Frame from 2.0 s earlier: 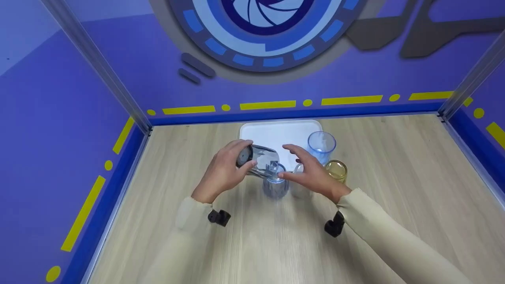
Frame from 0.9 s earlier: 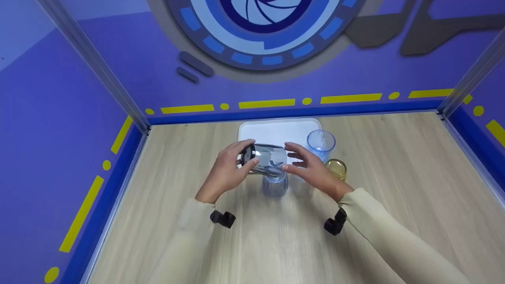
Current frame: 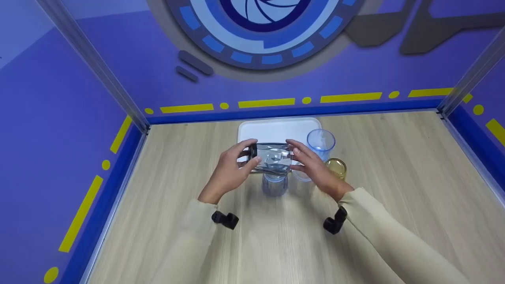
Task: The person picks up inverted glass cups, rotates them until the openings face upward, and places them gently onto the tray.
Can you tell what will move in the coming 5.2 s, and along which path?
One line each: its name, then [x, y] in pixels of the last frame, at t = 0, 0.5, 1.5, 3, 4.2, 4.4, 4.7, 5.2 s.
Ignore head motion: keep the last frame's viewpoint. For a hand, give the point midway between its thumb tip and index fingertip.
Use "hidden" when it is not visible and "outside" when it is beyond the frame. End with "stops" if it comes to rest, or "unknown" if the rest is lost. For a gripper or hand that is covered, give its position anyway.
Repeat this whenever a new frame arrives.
dark gray glass cup: [271, 158] [275, 158] [278, 156] [283, 151] [295, 143] [295, 142] [299, 140] [305, 138]
left hand: [262, 153] [266, 153] [266, 150] [268, 145] [270, 155] [272, 158] [274, 161] [279, 166]
right hand: [292, 148] [292, 147] [293, 148] [300, 143] [312, 136] [313, 135] [317, 133] [323, 132]

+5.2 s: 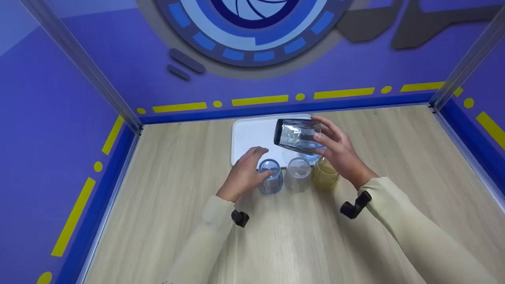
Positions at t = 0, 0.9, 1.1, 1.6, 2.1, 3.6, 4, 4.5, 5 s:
dark gray glass cup: [298, 135] [304, 134] [305, 134] [308, 131] [311, 127] [320, 118] [319, 116] stops
pale blue-gray glass cup: [271, 176] [272, 176] [273, 176] [274, 177] [273, 178] [252, 182] stops
left hand: [273, 164] [276, 168] [277, 168] [279, 170] [279, 172] [256, 175] stops
right hand: [316, 128] [323, 129] [323, 128] [326, 125] [330, 122] [338, 114] [338, 112] [336, 109] [335, 108]

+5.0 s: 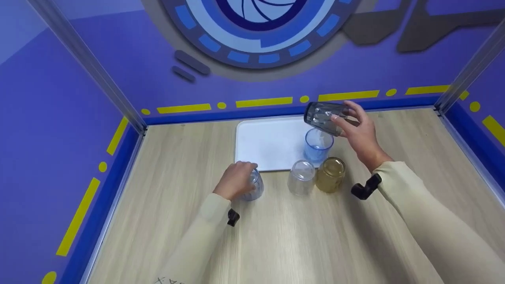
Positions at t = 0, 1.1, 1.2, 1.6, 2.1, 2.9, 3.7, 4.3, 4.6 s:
dark gray glass cup: [327, 117] [323, 117] [323, 117] [323, 117] [322, 117] [321, 117] [316, 115] [313, 115] [311, 116]
right hand: [340, 111] [333, 111] [333, 111] [331, 111] [328, 111] [326, 112] [318, 110] [315, 110] [312, 111]

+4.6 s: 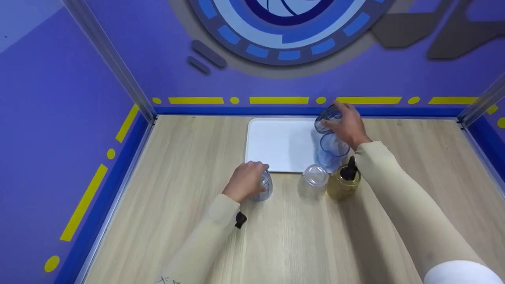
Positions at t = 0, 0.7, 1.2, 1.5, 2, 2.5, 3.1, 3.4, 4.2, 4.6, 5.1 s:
right hand: [330, 114] [328, 116] [328, 119] [328, 120] [326, 119] [325, 119] [330, 117] [334, 117] [338, 121] [342, 126] unknown

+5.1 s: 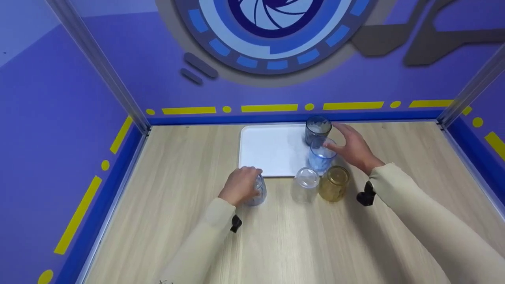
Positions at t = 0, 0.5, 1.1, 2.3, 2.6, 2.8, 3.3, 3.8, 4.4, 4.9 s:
amber glass cup: [334, 183] [334, 183] [334, 183] [334, 183] [334, 183] [334, 183] [333, 184] [329, 184] [321, 185] [317, 185]
clear colorless glass cup: [305, 185] [305, 185] [305, 185] [305, 185] [305, 185] [305, 185] [304, 184] [300, 185] [293, 185] [289, 186]
left hand: [263, 186] [263, 186] [263, 185] [265, 184] [266, 183] [266, 184] [268, 184] [265, 185] [260, 184] [256, 179]

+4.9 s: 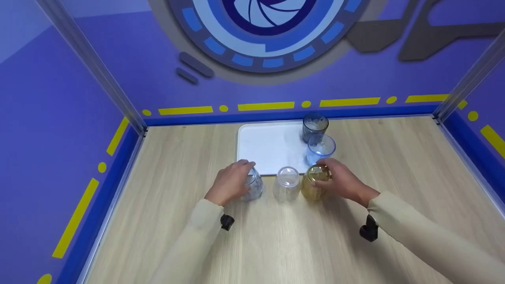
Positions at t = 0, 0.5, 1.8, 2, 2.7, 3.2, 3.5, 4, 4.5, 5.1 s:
pale blue-gray glass cup: [252, 184] [249, 178] [251, 168] [253, 166] [256, 162] [258, 160] [259, 159] [261, 160] [263, 160] [268, 161]
left hand: [254, 177] [251, 171] [251, 164] [252, 163] [253, 159] [254, 158] [254, 157] [256, 158] [258, 158] [262, 161]
right hand: [317, 175] [314, 177] [313, 173] [313, 173] [312, 172] [313, 167] [312, 165] [311, 164] [308, 165] [305, 165]

